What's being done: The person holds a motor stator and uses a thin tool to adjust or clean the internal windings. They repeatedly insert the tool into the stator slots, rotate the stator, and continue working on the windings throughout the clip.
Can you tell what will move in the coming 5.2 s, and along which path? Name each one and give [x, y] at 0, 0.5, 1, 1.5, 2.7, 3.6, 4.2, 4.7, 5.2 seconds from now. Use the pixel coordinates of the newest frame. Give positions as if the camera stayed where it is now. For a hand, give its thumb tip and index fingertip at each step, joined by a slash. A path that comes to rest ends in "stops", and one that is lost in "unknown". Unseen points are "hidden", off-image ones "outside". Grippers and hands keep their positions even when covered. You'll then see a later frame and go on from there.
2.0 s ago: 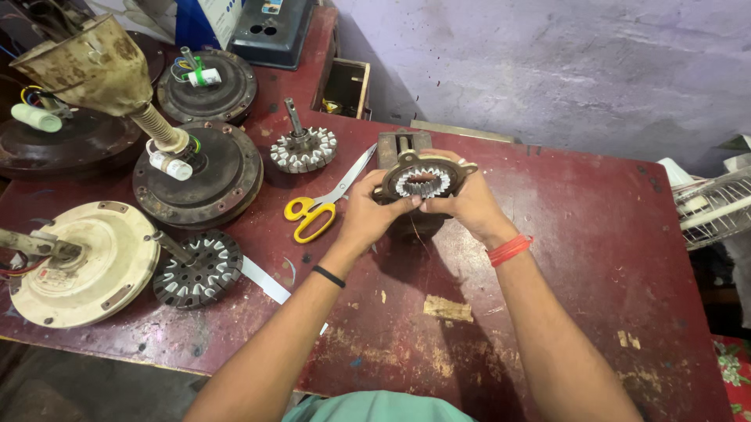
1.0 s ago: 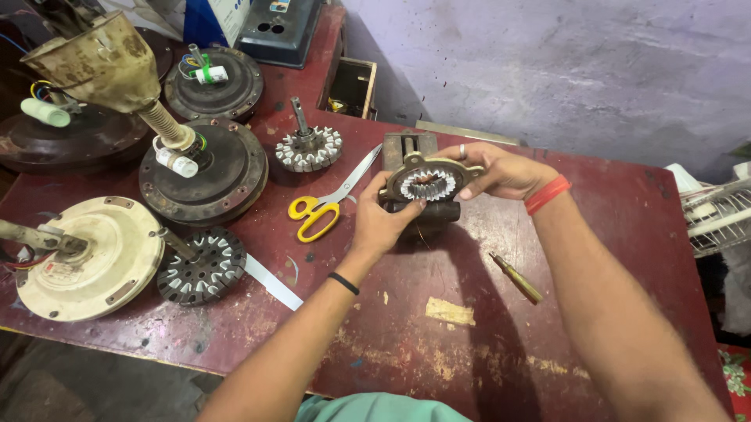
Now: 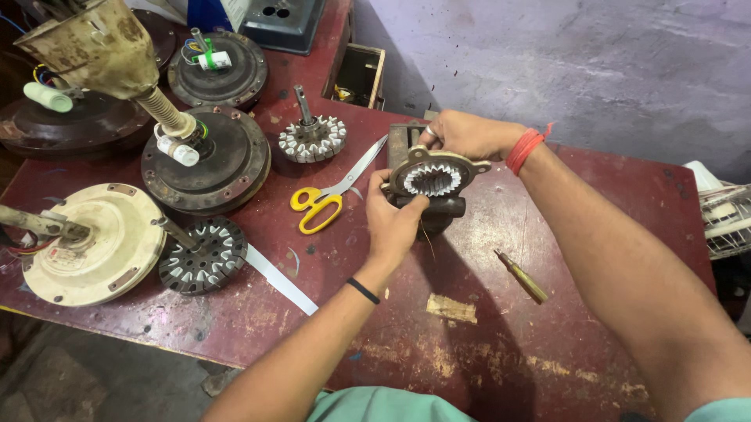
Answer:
thin copper wire: [427, 238] [425, 239] [423, 240] [421, 241] [421, 237] [422, 225] [424, 224] [426, 223] [422, 230]
left hand: [422, 199]/[401, 177] [422, 201]/[406, 167] [421, 205]/[414, 166] [427, 208]/[424, 170] [424, 206]/[423, 173] [427, 211]/[430, 181] [425, 209]/[426, 181] [425, 207]/[425, 176] [422, 209]/[424, 182]
right hand: [426, 168]/[422, 165] [429, 164]/[423, 154] [436, 163]/[435, 149] [440, 216]/[450, 165] [432, 203]/[451, 165] [422, 230]/[421, 233] [469, 328]/[468, 337] [506, 246]/[498, 221] [425, 238]/[420, 224]

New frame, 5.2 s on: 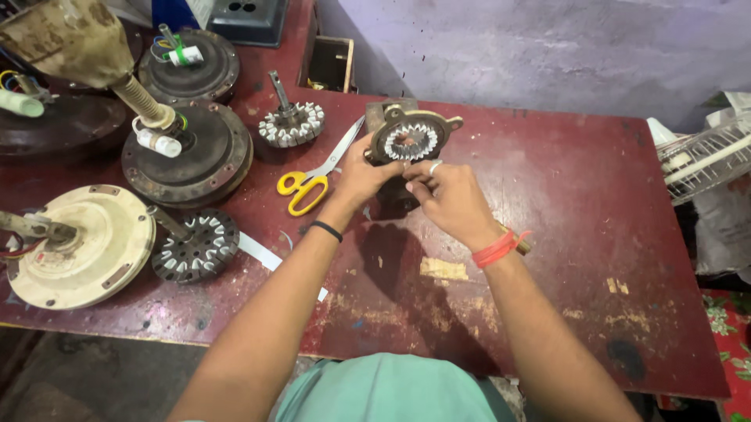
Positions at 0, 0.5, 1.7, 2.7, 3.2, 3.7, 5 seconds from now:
right hand: [413, 185]/[407, 173] [429, 184]/[428, 179] [410, 151]/[408, 130] [408, 149]/[409, 144] [410, 147]/[410, 141] [408, 152]/[409, 148] [410, 176]/[410, 177]

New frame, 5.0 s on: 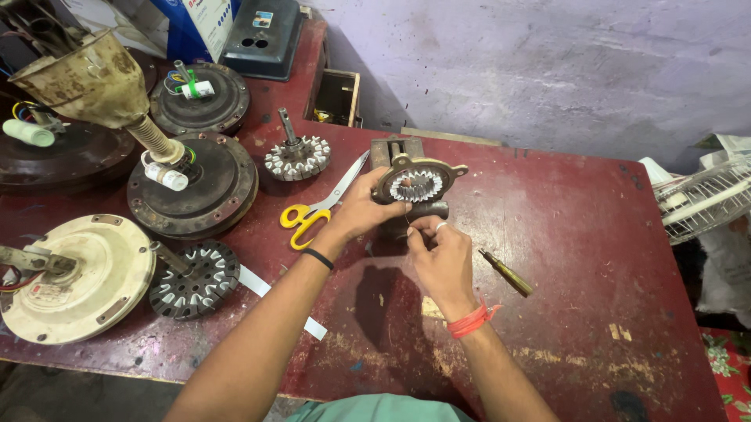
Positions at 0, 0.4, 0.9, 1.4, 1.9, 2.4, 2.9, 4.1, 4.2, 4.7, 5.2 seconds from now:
thin copper wire: [408, 222] [409, 216] [401, 238] hidden hidden hidden [411, 236] [407, 218] [406, 220] [403, 226] hidden
left hand: [409, 209]/[409, 183] [403, 207]/[408, 175] [403, 211]/[409, 180] [412, 205]/[407, 183] [411, 207]/[406, 182] [402, 209]/[391, 167] [410, 216]/[406, 221] [404, 215]/[410, 236] [408, 214]/[414, 235] [398, 223]/[397, 242] [412, 212]/[403, 232]
right hand: [413, 228]/[413, 228] [413, 221]/[418, 218] [417, 209]/[424, 208] [413, 211]/[423, 203] [418, 208]/[422, 204] [414, 206]/[465, 149] [416, 208]/[413, 174] stops

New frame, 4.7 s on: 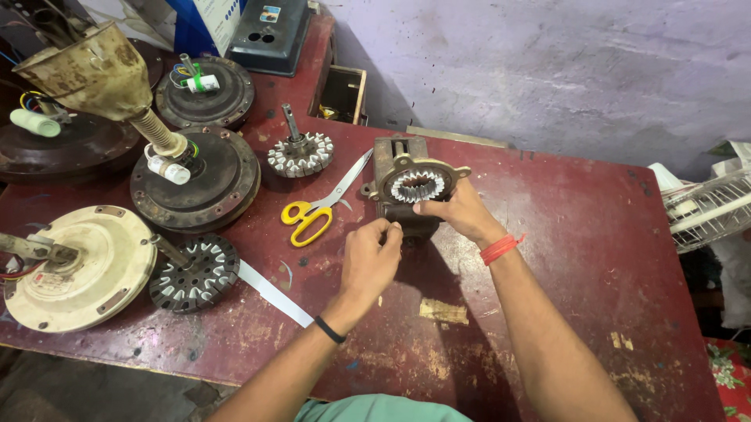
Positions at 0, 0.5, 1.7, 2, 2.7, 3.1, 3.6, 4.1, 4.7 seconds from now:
left hand: [397, 222]/[396, 242] [412, 212]/[402, 232] [399, 202]/[377, 166] [406, 208]/[407, 180] [388, 200]/[405, 187] [387, 166]/[396, 172] [408, 179]/[408, 176] stops
right hand: [417, 210]/[413, 170] [418, 208]/[415, 173] [418, 207]/[412, 179] [418, 211]/[435, 177] [405, 212]/[410, 207] [401, 210]/[409, 214] [401, 209]/[406, 209] [401, 208]/[406, 209] [402, 216]/[405, 208]

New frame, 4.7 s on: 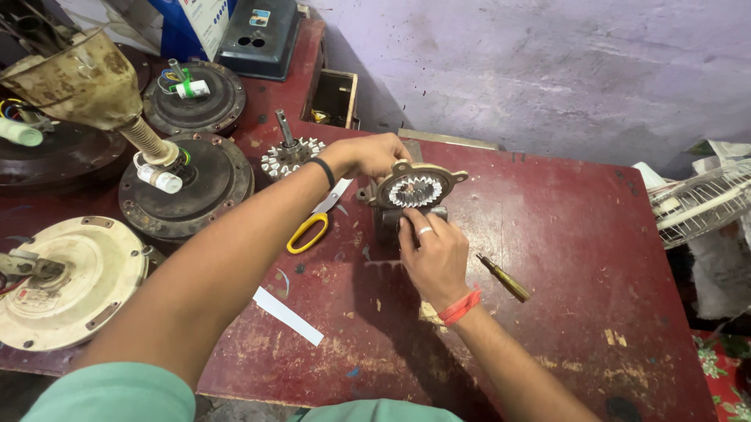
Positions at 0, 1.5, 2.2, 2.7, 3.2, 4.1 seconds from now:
thin copper wire: hidden [393, 298] [405, 231] [410, 246] hidden hidden
left hand: [405, 179]/[406, 183] [414, 217]/[407, 196] [410, 214]/[409, 197] stops
right hand: [402, 222]/[405, 213] [417, 239]/[415, 210] [410, 236]/[404, 239] [419, 316]/[417, 313] [424, 244]/[421, 231] [464, 223]/[460, 231]

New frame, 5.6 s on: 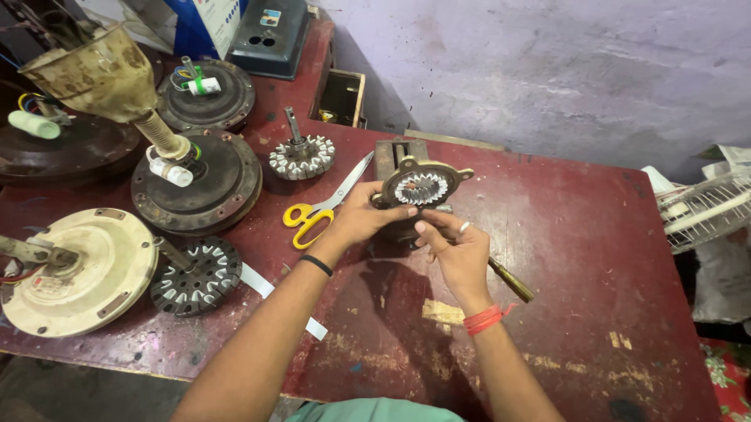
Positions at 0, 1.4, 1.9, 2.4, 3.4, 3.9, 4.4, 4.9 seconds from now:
thin copper wire: [418, 217] [417, 207] [403, 267] [403, 267] [403, 267] [403, 267] [403, 267] hidden
left hand: [414, 212]/[415, 199] [412, 212]/[411, 197] [413, 211]/[409, 196] [414, 215]/[412, 198] [414, 212]/[405, 198] [415, 214]/[405, 198] [412, 214]/[408, 192] [412, 213]/[409, 176]
right hand: [422, 225]/[424, 214] [419, 206]/[434, 197] [427, 194]/[432, 176] [419, 184]/[417, 168] [433, 207]/[417, 182] [419, 208]/[413, 173] [408, 202]/[415, 170] [408, 209]/[414, 172]

